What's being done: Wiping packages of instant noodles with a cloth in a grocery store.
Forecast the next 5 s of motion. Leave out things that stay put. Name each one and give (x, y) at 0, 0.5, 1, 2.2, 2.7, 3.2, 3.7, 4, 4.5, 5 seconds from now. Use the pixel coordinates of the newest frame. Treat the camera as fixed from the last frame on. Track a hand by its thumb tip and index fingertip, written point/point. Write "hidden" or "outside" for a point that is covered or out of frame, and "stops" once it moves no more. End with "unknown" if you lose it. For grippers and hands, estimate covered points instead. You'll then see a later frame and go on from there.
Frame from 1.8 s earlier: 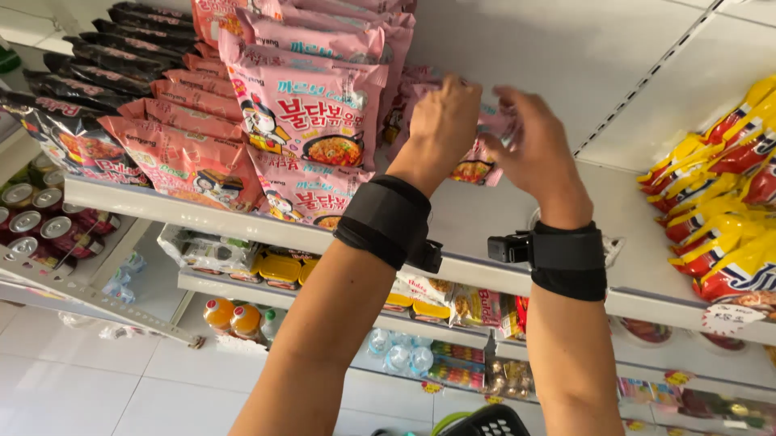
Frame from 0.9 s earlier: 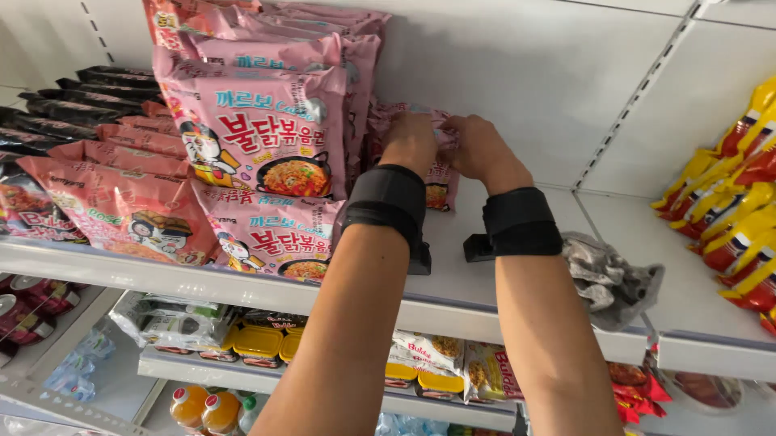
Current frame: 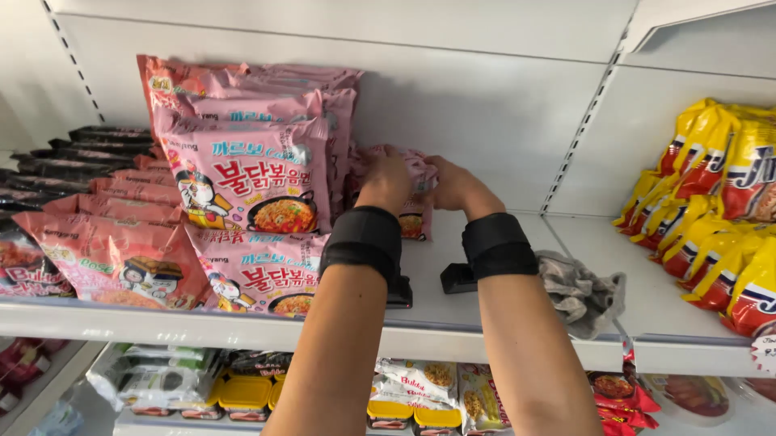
pink Carbo noodle packet: (413, 203) (381, 228) stops
gray striped cloth: (580, 294) (580, 294) (578, 317) outside outside outside outside (451, 432) outside outside
pink and yellow Buldak noodle packet: (416, 380) (416, 380) (416, 380) (416, 380) (416, 380) (416, 380) (416, 380) (398, 408) (391, 419) outside
left hand: (398, 174)/(393, 150) (463, 199)/(458, 186) (555, 343)/(562, 316) outside (375, 426)/(373, 423) (374, 393)/(355, 376) (368, 386)/(360, 385) (373, 385)/(372, 390) (374, 409)/(378, 390) outside
right hand: (417, 198)/(432, 155) (484, 204)/(480, 179) (581, 355)/(603, 315) outside outside outside outside/(466, 409) (451, 429)/(451, 405) outside/(460, 435) outside

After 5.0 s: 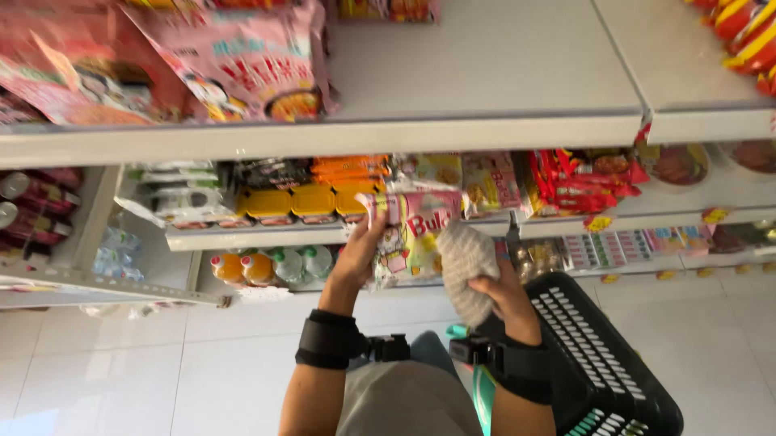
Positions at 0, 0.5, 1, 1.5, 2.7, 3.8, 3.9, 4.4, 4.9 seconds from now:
gray striped cloth: (467, 269) (428, 257) (425, 246) (435, 259) (460, 192) (471, 176) (403, 244) (401, 233) (553, 140)
pink and yellow Buldak noodle packet: (412, 236) (442, 220) (402, 238) (408, 270) (447, 281) (425, 239) (458, 207) (458, 190) (498, 174)
left hand: (383, 220)/(398, 215) (406, 231)/(420, 218) (371, 221)/(402, 218) (372, 240)/(406, 234) (361, 208)/(377, 228) (410, 238)/(402, 183) (388, 221)/(395, 178) (393, 205)/(417, 185) (421, 164)/(460, 148)
right hand: (476, 286)/(471, 257) (432, 282)/(433, 250) (431, 279)/(431, 254) (434, 295)/(441, 267) (521, 300)/(480, 243) (456, 235)/(503, 161) (418, 288)/(422, 232) (429, 280)/(420, 237) (555, 193)/(572, 141)

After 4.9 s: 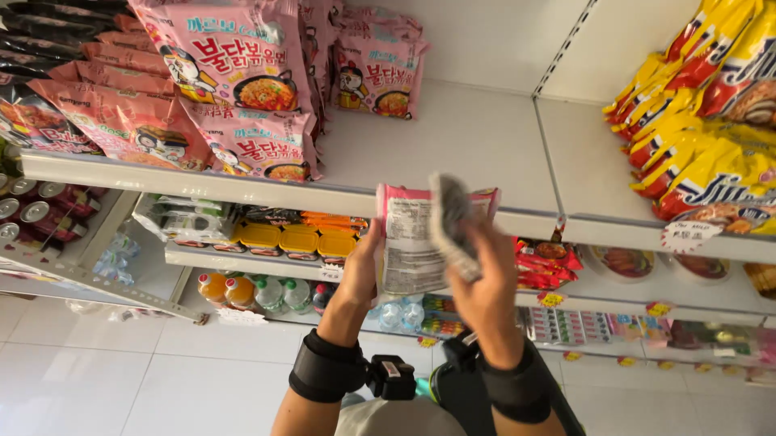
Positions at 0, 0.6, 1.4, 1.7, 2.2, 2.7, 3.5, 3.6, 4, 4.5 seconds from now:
gray striped cloth: (452, 224) (467, 206) (503, 193) (446, 263) (453, 241) (494, 199) (489, 151) (504, 139) (490, 159) (528, 189)
pink and yellow Buldak noodle packet: (422, 240) (410, 222) (448, 236) (428, 209) (394, 227) (406, 212) (459, 178) (475, 184) (484, 212) (435, 148)
left hand: (373, 222)/(407, 215) (351, 199)/(383, 185) (407, 216)/(438, 205) (363, 185)/(398, 168) (335, 191)/(372, 187) (343, 191)/(376, 180) (429, 229)/(429, 169) (445, 234)/(450, 191) (442, 190)/(428, 140) (397, 144)/(385, 133)
right hand: (453, 260)/(461, 227) (454, 231)/(467, 205) (486, 235)/(504, 203) (462, 278)/(466, 258) (449, 270)/(453, 252) (479, 232)/(500, 205) (428, 275)/(474, 181) (437, 277)/(475, 187) (480, 247)/(494, 202) (536, 187)/(546, 161)

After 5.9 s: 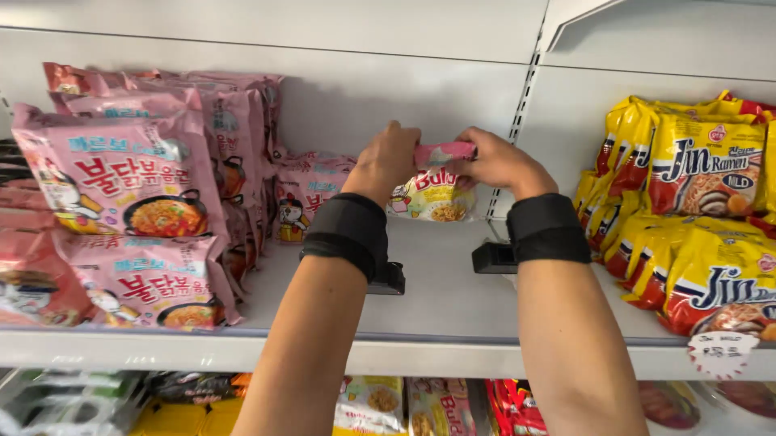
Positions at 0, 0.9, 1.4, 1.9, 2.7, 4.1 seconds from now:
gray striped cloth: hidden (575, 268) (575, 268) (575, 268) (575, 268) (385, 283)
pink and yellow Buldak noodle packet: (434, 184) (438, 199) (432, 197) (421, 200) stops
left hand: (421, 158)/(418, 141) (415, 175)/(412, 168) (418, 165)/(413, 164) (416, 159)/(412, 154) (550, 340)/(567, 294) (354, 237)/(359, 215)
right hand: (449, 166)/(454, 151) (451, 192)/(451, 164) (433, 179)/(446, 165) (460, 158)/(473, 143) (549, 222)/(537, 224) (361, 324)/(385, 244)

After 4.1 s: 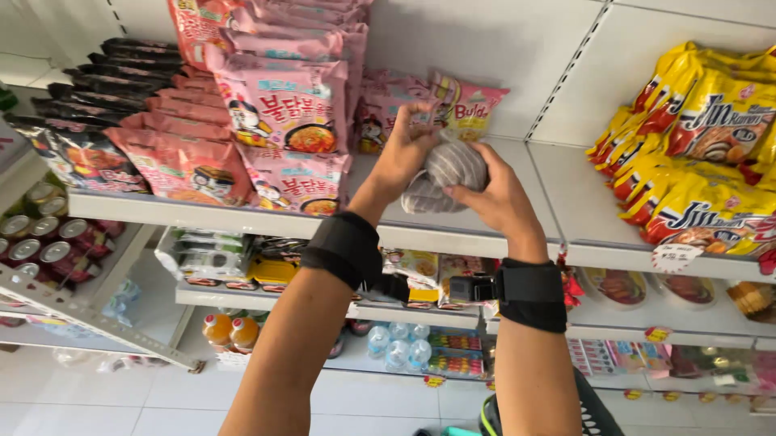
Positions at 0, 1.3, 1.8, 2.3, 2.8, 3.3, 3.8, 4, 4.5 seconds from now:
gray striped cloth: (446, 176) (452, 285) (448, 275) (448, 274) (463, 286) (485, 301) (437, 288) (413, 267) (453, 213)
pink, yellow and white Buldak noodle packet: (410, 265) (410, 265) (410, 265) (410, 268) (416, 288) (430, 311) (429, 276) (440, 230) (401, 198)
left hand: (436, 140)/(439, 124) (395, 283)/(404, 269) (389, 274)/(400, 259) (390, 270)/(397, 256) (400, 283)/(398, 274) (414, 318)/(416, 292) (413, 294)/(405, 262) (395, 240)/(408, 221) (364, 207)/(395, 199)
right hand: (442, 199)/(459, 148) (439, 304)/(452, 285) (433, 292)/(449, 278) (432, 296)/(450, 280) (440, 322)/(464, 292) (448, 340)/(477, 307) (416, 311)/(449, 297) (395, 292)/(418, 275) (415, 246)/(445, 202)

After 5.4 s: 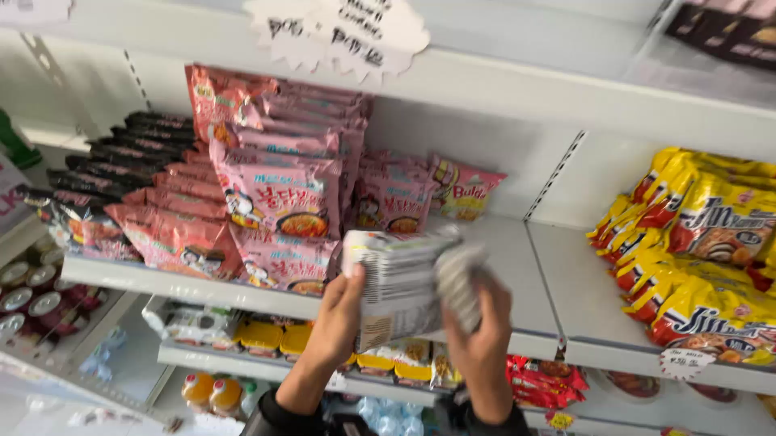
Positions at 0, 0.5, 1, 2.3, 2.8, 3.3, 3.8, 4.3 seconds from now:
gray striped cloth: (461, 285) (451, 280) hidden (548, 270) (517, 293) (519, 240) (448, 237) (414, 280)
pink, yellow and white Buldak noodle packet: (400, 285) (390, 276) (460, 293) (443, 270) (464, 241) (445, 254) (408, 268) (429, 233)
left hand: (354, 268)/(382, 268) (341, 260)/(365, 256) (397, 271)/(417, 245) (387, 261)/(409, 250) (421, 288)/(419, 253) (415, 254)/(421, 235) (387, 250)/(398, 247) (381, 243)/(408, 250)
right hand: (437, 311)/(461, 280) (429, 306)/(452, 274) (463, 299)/(484, 273) (508, 284)/(537, 253) (485, 300)/(503, 256) (466, 265)/(515, 225) (424, 276)/(433, 237) (408, 313)/(407, 279)

